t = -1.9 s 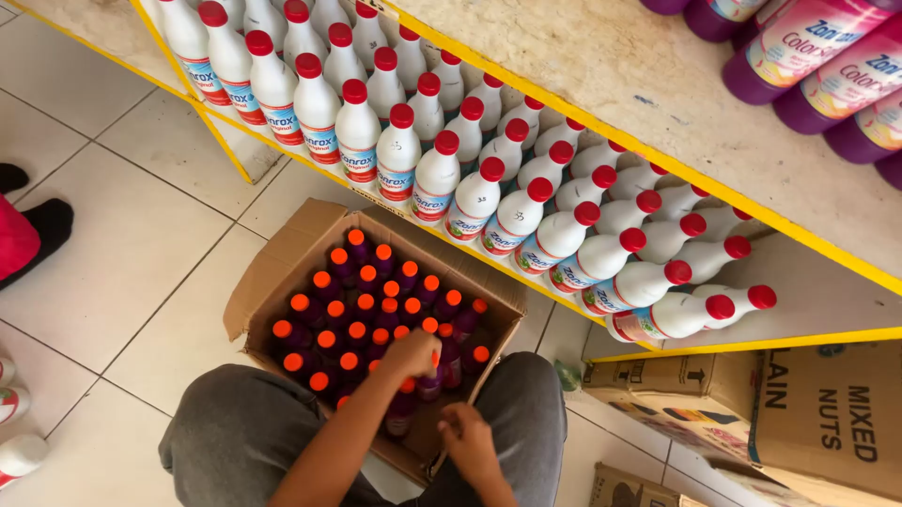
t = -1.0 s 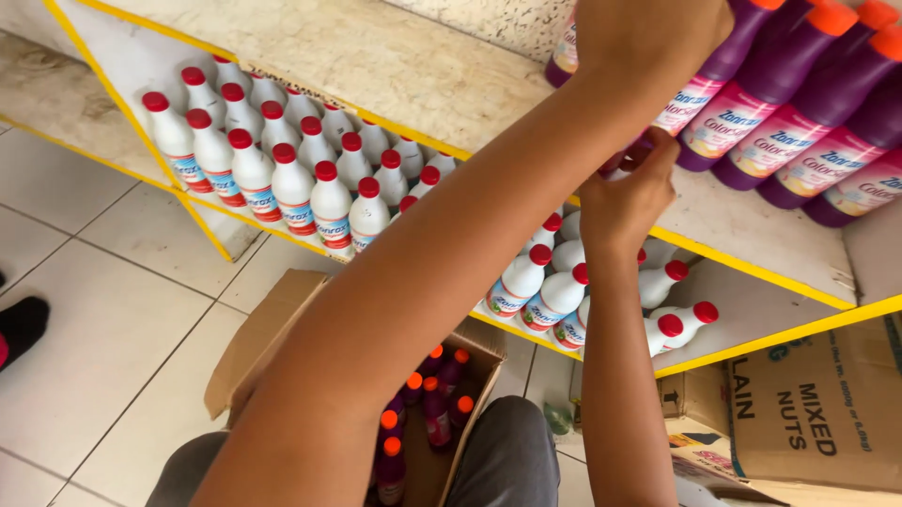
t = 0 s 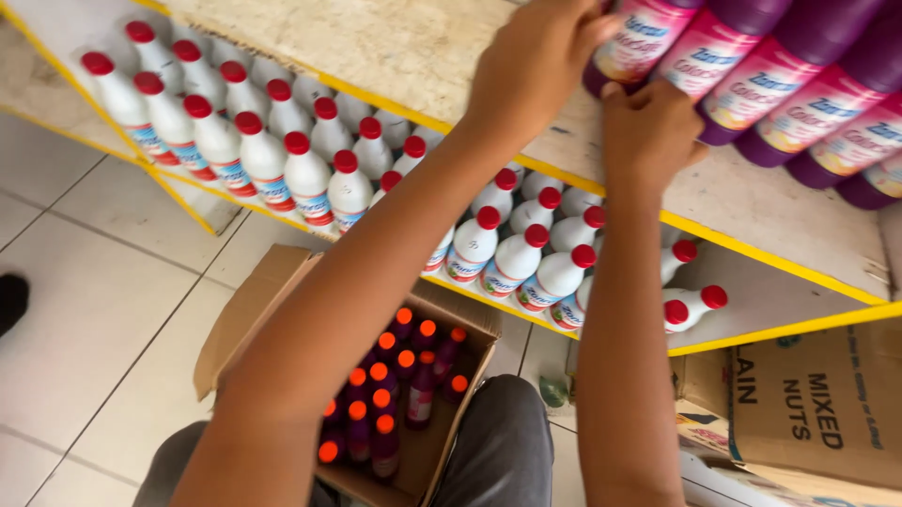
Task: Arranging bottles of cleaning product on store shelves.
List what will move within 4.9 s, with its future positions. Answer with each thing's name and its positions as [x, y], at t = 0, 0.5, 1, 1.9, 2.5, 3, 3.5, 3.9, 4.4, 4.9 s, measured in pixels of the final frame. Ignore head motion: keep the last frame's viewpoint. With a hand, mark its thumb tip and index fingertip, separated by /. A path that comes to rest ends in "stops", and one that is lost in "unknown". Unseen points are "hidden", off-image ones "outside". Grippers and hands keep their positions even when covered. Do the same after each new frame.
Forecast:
purple bottle with orange cap: [641, 34] [587, 36] stops
purple bottle with orange cap: hidden hidden hidden hidden [531, 41] [553, 31] outside [538, 30] [516, 109] [516, 109]
left hand: [613, 21]/[600, 6] [381, 380]/[384, 385] [439, 368]/[438, 355] unknown
right hand: [609, 88]/[627, 107] [628, 120]/[625, 143] [616, 129]/[608, 148] [631, 149]/[624, 168] [496, 113]/[550, 75] [494, 78]/[556, 72] [524, 67]/[541, 74] [487, 133]/[494, 156] [444, 439]/[444, 420] [476, 398]/[491, 390]

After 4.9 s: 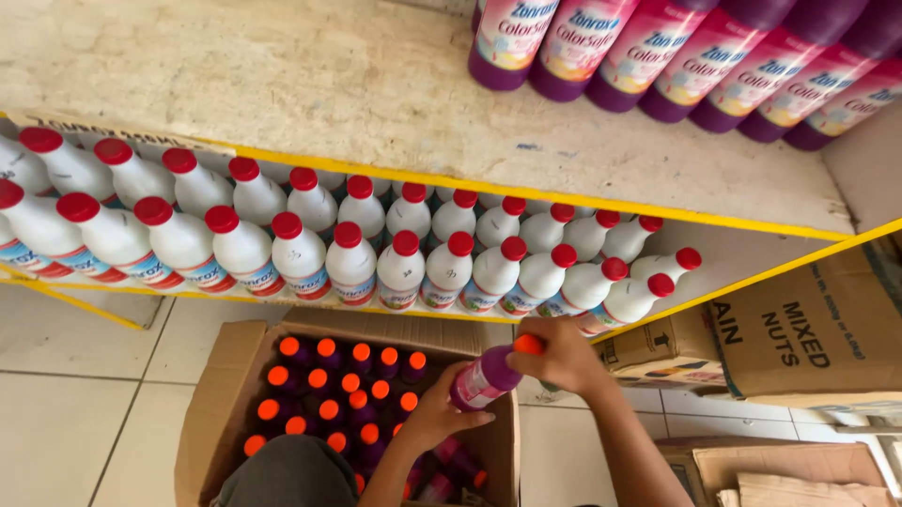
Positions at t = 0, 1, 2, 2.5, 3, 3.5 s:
purple bottle with orange cap: [489, 376] outside outside outside stops
purple bottle with orange cap: hidden hidden hidden hidden [446, 435] [653, 289]
left hand: [490, 424]/[475, 367] [520, 98]/outside [832, 130]/[826, 125] [488, 408]/[491, 399] [457, 471]/[460, 451] [705, 307]/[738, 218]
right hand: [513, 358]/[523, 345] [551, 75]/[564, 30] [874, 152]/[873, 172] [507, 407]/[507, 402] [475, 413]/[467, 394] [602, 364]/[610, 306]

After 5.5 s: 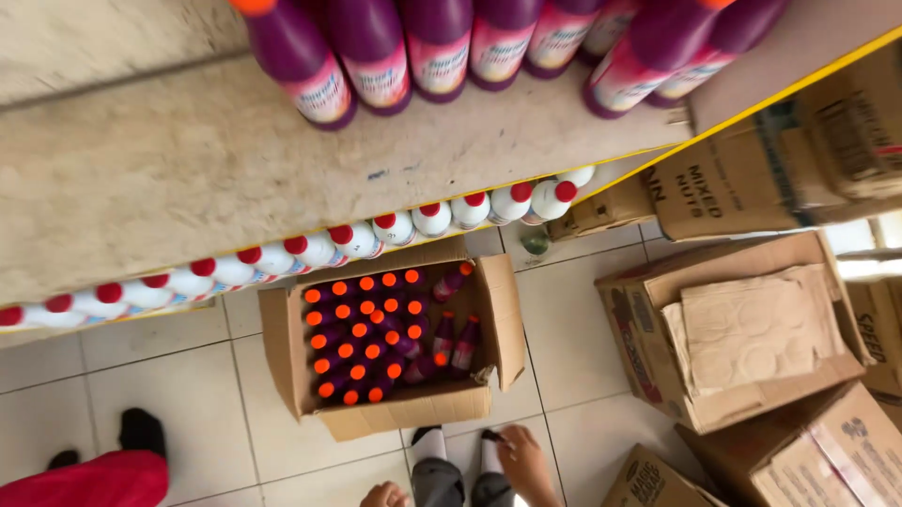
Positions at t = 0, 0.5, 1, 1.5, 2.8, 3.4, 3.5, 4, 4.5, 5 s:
purple bottle with orange cap: [421, 368] [420, 368] [446, 396] [519, 333] [592, 105] stops
purple bottle with orange cap: [404, 345] [404, 345] [404, 345] [404, 345] [404, 345] [404, 345] [404, 345] [424, 347] [499, 344] [493, 164]
left hand: [413, 479]/[404, 478] [418, 399]/[417, 395] [416, 435]/[387, 379] [457, 376]/[457, 327] [463, 230]/[479, 200] [395, 386]/[402, 380] [395, 389]/[401, 383] [386, 400]/[393, 391] [434, 350]/[452, 324] [476, 231]/[469, 193]
right hand: [499, 450]/[502, 438] [429, 370]/[438, 352] [498, 374]/[508, 405] [571, 340]/[581, 315] [581, 256]/[607, 214] [425, 347]/[421, 332] [394, 347]/[391, 321] [426, 345]/[439, 337] [533, 344]/[541, 328] [486, 162]/[513, 126]

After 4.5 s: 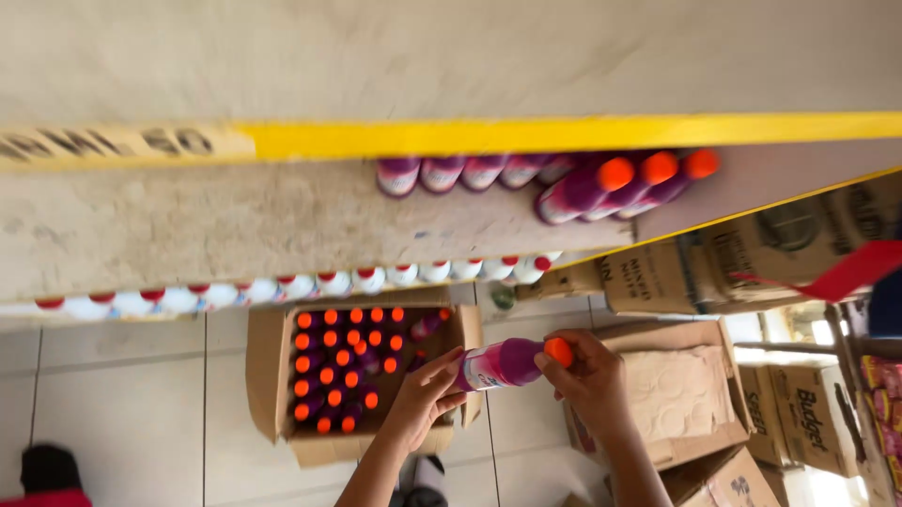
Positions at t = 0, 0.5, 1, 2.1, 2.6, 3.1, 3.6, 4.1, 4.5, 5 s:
purple bottle with orange cap: [505, 363] [522, 222] [520, 208] hidden hidden [507, 211] stops
purple bottle with orange cap: [416, 386] [416, 386] hidden [411, 390] [429, 400] [483, 347] [466, 219] stops
purple bottle with orange cap: [436, 392] [436, 392] [436, 392] [436, 392] [436, 392] [436, 392] [436, 392] [436, 392] [436, 392] [415, 413]
left hand: [450, 366]/[460, 351] [494, 273]/[487, 246] [512, 272]/[497, 236] [406, 406]/[396, 401] [378, 423]/[402, 430] [415, 369]/[444, 358] [425, 250]/[453, 242] [409, 293]/[440, 289] [387, 412]/[398, 415] [417, 386]/[419, 385]
right hand: [541, 354]/[545, 345] [534, 214]/[551, 196] [531, 199]/[544, 167] [407, 368]/[415, 349] [439, 376]/[444, 359] [495, 346]/[506, 318] [478, 223]/[478, 184] [479, 310]/[482, 299] [431, 385]/[436, 378] [413, 375]/[420, 357]

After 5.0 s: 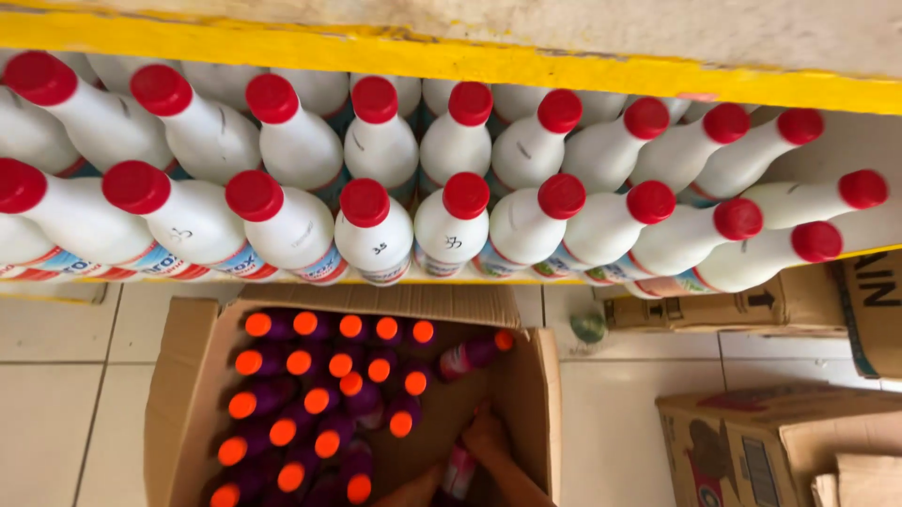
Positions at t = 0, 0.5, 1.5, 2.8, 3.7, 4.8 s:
purple bottle with orange cap: [461, 468] [579, 454] hidden hidden hidden hidden
purple bottle with orange cap: [472, 355] hidden hidden [458, 360] [697, 176] hidden
right hand: [464, 406]/[475, 378] [590, 393]/[634, 356] unknown

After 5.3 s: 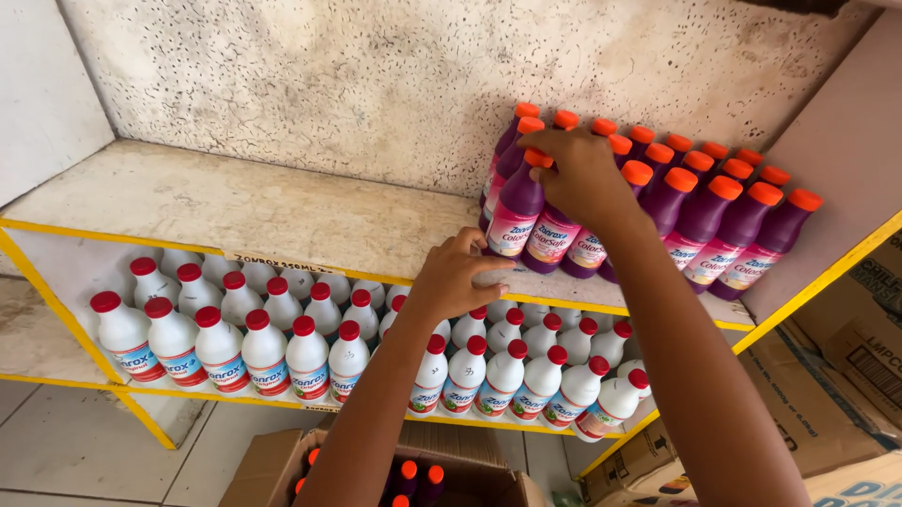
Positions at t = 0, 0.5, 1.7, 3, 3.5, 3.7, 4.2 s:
purple bottle with orange cap: [516, 208] [552, 246] stops
left hand: [503, 292]/[509, 267] [466, 285]/[462, 269] [381, 294]/[378, 269] [360, 286]/[375, 268] stops
right hand: [531, 178]/[522, 146] [521, 330]/[532, 292] [534, 337]/[535, 309] stops

